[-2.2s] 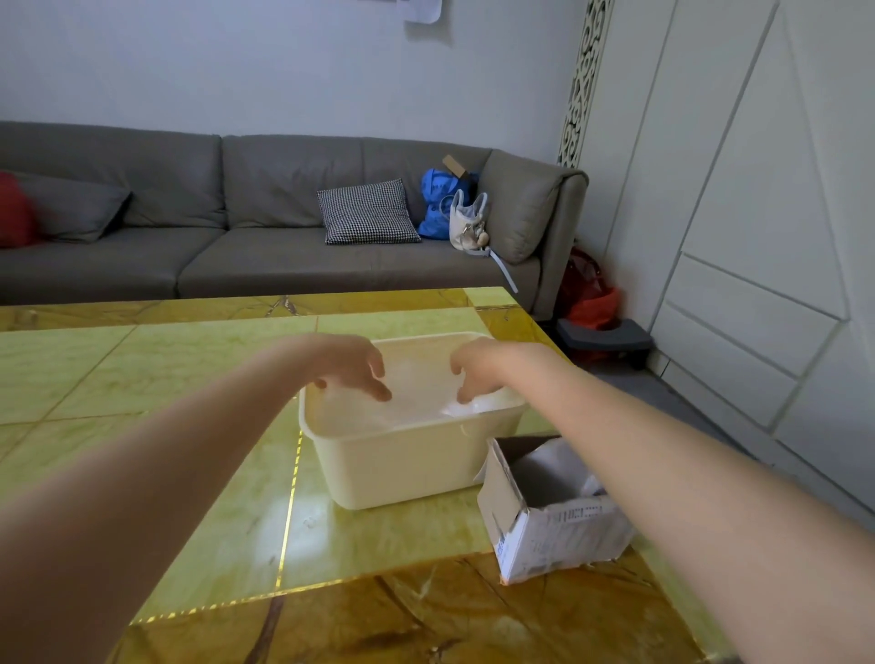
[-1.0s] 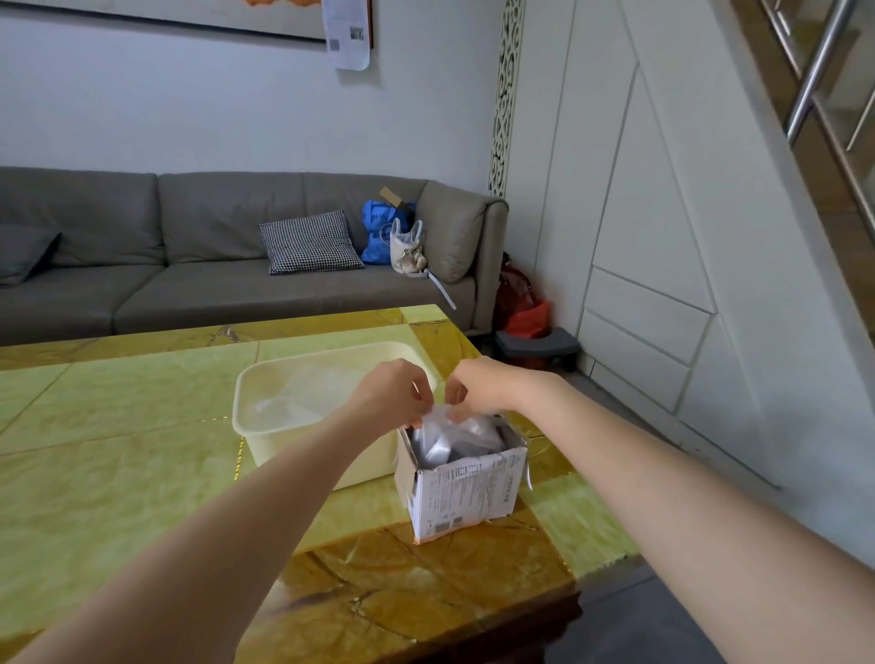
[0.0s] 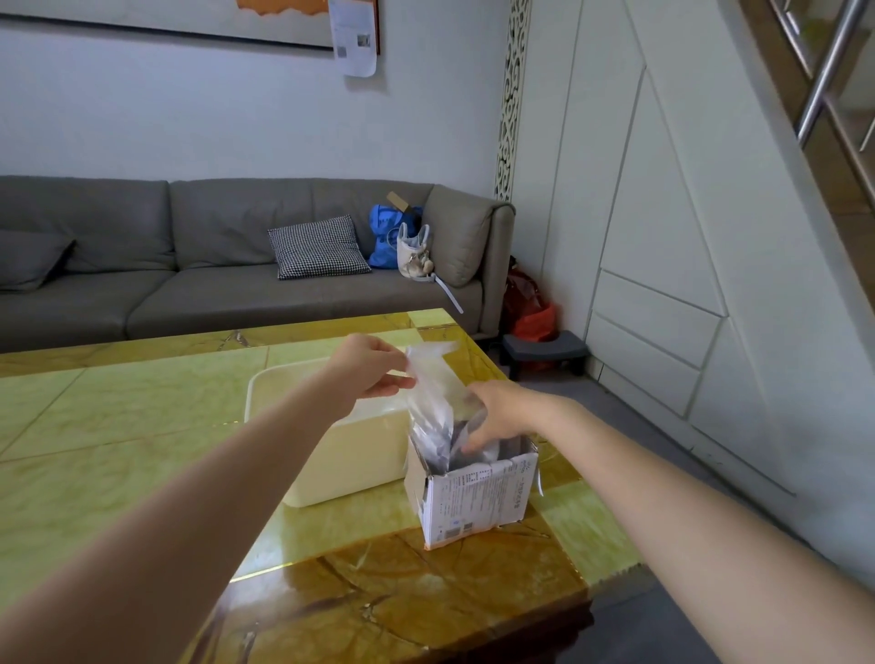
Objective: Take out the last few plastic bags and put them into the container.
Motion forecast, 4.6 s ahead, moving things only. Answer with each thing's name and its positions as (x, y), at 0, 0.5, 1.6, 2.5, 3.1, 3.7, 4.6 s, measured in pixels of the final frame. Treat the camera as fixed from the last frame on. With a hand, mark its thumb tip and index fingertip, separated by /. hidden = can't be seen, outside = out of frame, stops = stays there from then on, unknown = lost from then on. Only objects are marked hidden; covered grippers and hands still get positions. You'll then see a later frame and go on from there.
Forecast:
clear plastic bag: (437, 404) (434, 389) (387, 332) (329, 293) (367, 382) (361, 407) (344, 406)
left hand: (407, 360)/(405, 360) (400, 340)/(402, 340) (353, 324)/(357, 319) (283, 322)/(281, 321) (335, 377)/(346, 385) (299, 426)/(328, 413) (312, 440)/(319, 406)
right hand: (460, 447)/(461, 395) (414, 351)/(423, 334) (366, 297)/(368, 315) (377, 267)/(367, 258) (405, 364)/(399, 355) (364, 355)/(353, 344) (380, 420)/(386, 395)

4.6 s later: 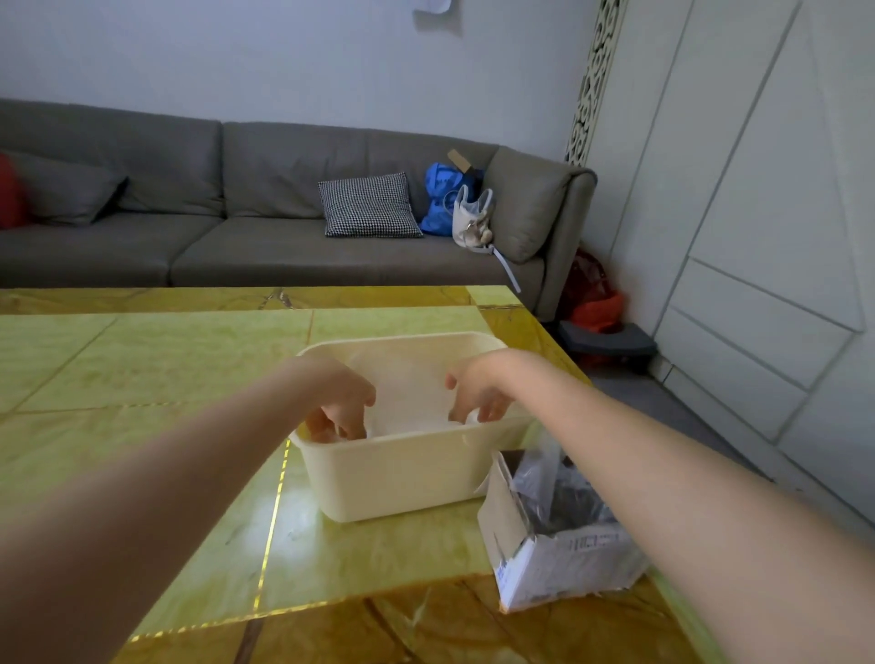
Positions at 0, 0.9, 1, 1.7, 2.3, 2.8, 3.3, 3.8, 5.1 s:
clear plastic bag: (554, 486) (580, 482) (593, 474) (437, 329) (428, 390) (414, 407) (429, 439) stops
left hand: (364, 441)/(373, 394) (555, 465)/(520, 395) (580, 428)/(544, 397) (392, 289)/(374, 306) (384, 428)/(404, 415) (363, 433)/(401, 429) (390, 353)/(406, 356) (568, 463)/(576, 460) (551, 410)/(550, 418)
right hand: (448, 424)/(453, 390) (535, 416)/(525, 424) (541, 370)/(530, 380) (540, 270)/(539, 282) (486, 355)/(490, 349) (455, 425)/(439, 395) (487, 380)/(489, 374) (629, 502)/(615, 484) (547, 405)/(550, 366)

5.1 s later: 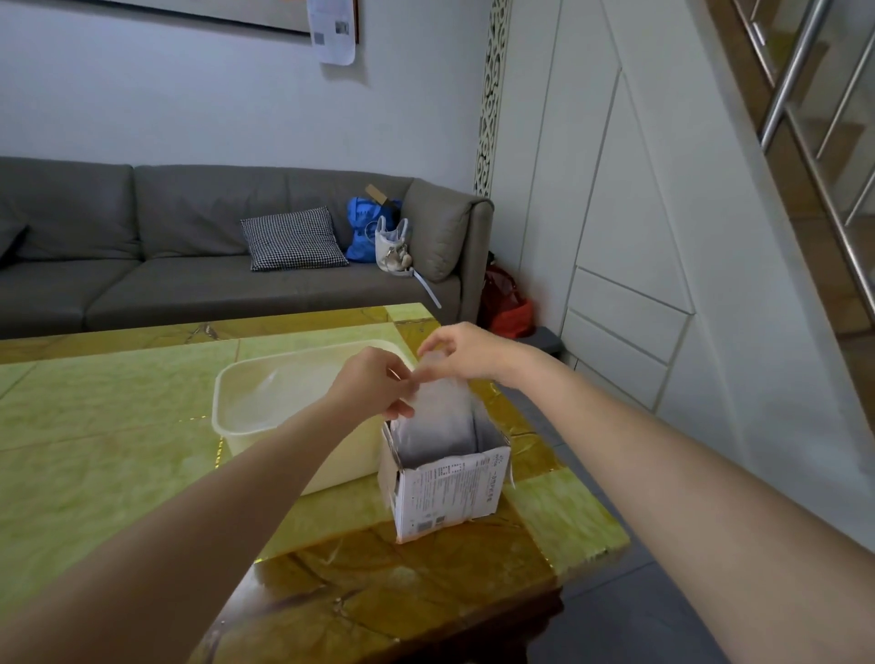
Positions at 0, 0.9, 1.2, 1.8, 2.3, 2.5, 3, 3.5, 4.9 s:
clear plastic bag: (435, 413) (366, 329) (354, 315) (332, 344) (296, 317) (310, 359) (312, 379) (315, 390) (323, 392)
left hand: (413, 384)/(411, 389) (328, 300)/(341, 306) (310, 280)/(316, 286) (365, 313)/(345, 302) (272, 324)/(258, 323) (280, 353)/(254, 317) (303, 401)/(311, 389) (284, 425)/(302, 397) (354, 387)/(360, 370)
right hand: (404, 378)/(414, 354) (470, 433)/(472, 420) (404, 330)/(424, 284) (336, 259)/(334, 269) (387, 286)/(380, 270) (390, 319)/(377, 310) (362, 371)/(349, 343) (337, 377)/(321, 365) (428, 402)/(416, 368)

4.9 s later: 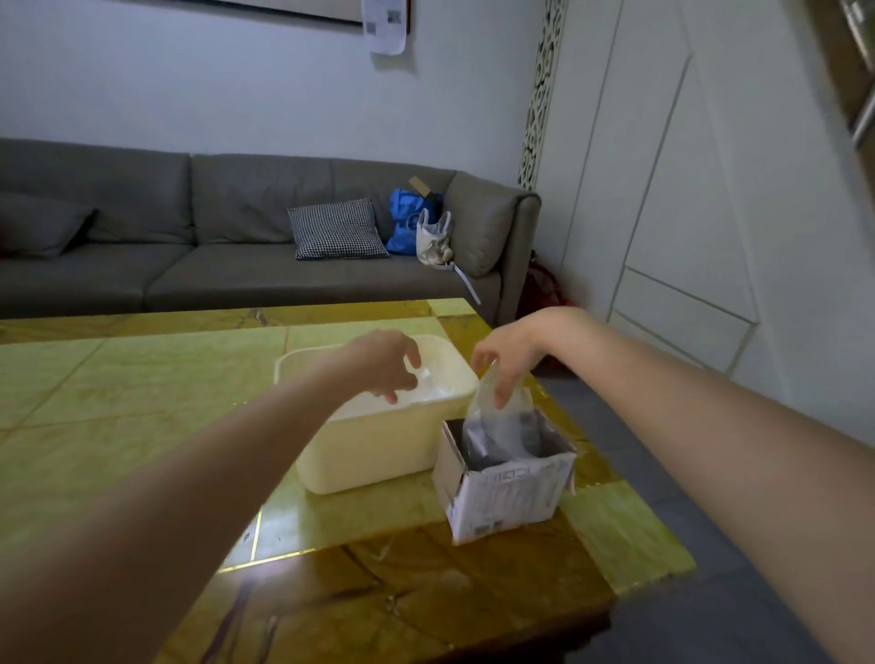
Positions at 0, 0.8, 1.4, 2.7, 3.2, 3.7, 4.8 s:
clear plastic bag: (499, 418) (488, 328) (385, 349) (387, 376) (375, 382) (370, 387) (370, 387)
clear plastic bag: hidden (524, 440) (524, 440) (524, 440) (524, 440) (524, 440) (498, 376)
left hand: (415, 384)/(420, 366) (440, 355)/(432, 339) (373, 272)/(385, 299) (332, 426)/(350, 387) (354, 409)/(349, 385) (354, 382)/(347, 384) (482, 390)/(480, 392)
right hand: (490, 404)/(475, 367) (483, 289)/(484, 294) (404, 302)/(406, 280) (396, 341)/(386, 335) (374, 412)/(369, 380) (419, 367)/(422, 360) (478, 345)/(487, 328)

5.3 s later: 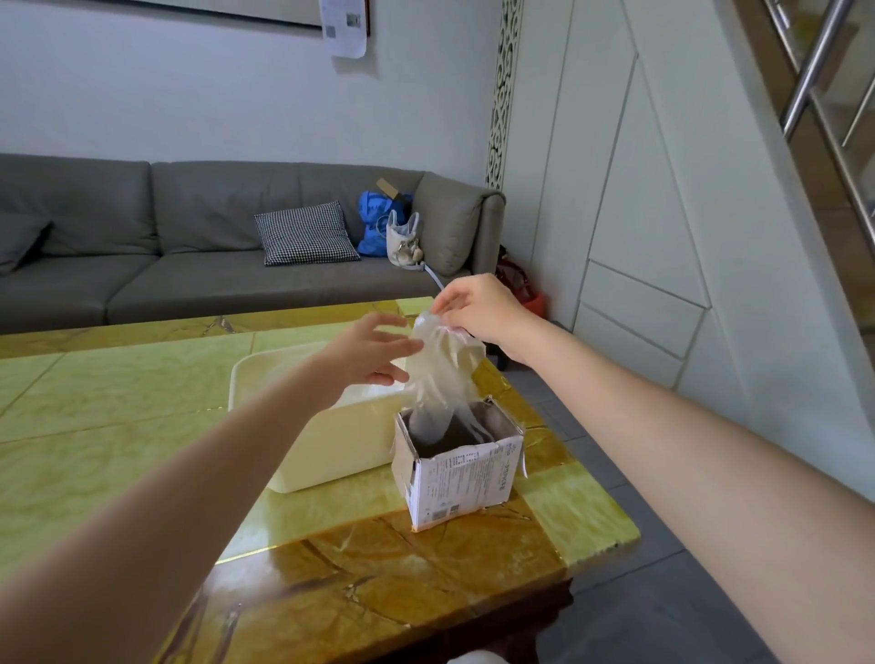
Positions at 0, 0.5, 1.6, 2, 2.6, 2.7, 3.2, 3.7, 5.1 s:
cream plastic container: (325, 419) (325, 419) (325, 419) (325, 419) (325, 419) (325, 419) (325, 419) (327, 413) (272, 403)
clear plastic bag: (443, 376) (351, 318) (324, 385) stops
left hand: (424, 342)/(412, 323) (338, 347)/(337, 343) (305, 427)/(317, 411) (293, 367)/(310, 371) (436, 460)/(429, 414) (435, 465)/(428, 411) (428, 456)/(411, 415) (300, 375)/(309, 364) (370, 434)/(387, 406)
right hand: (448, 318)/(429, 314) (401, 276)/(366, 260) (359, 407)/(356, 391) (378, 355)/(372, 363) (452, 464)/(459, 467) (444, 465)/(458, 461) (417, 455)/(422, 466) (408, 373)/(417, 391) (394, 458)/(419, 441)

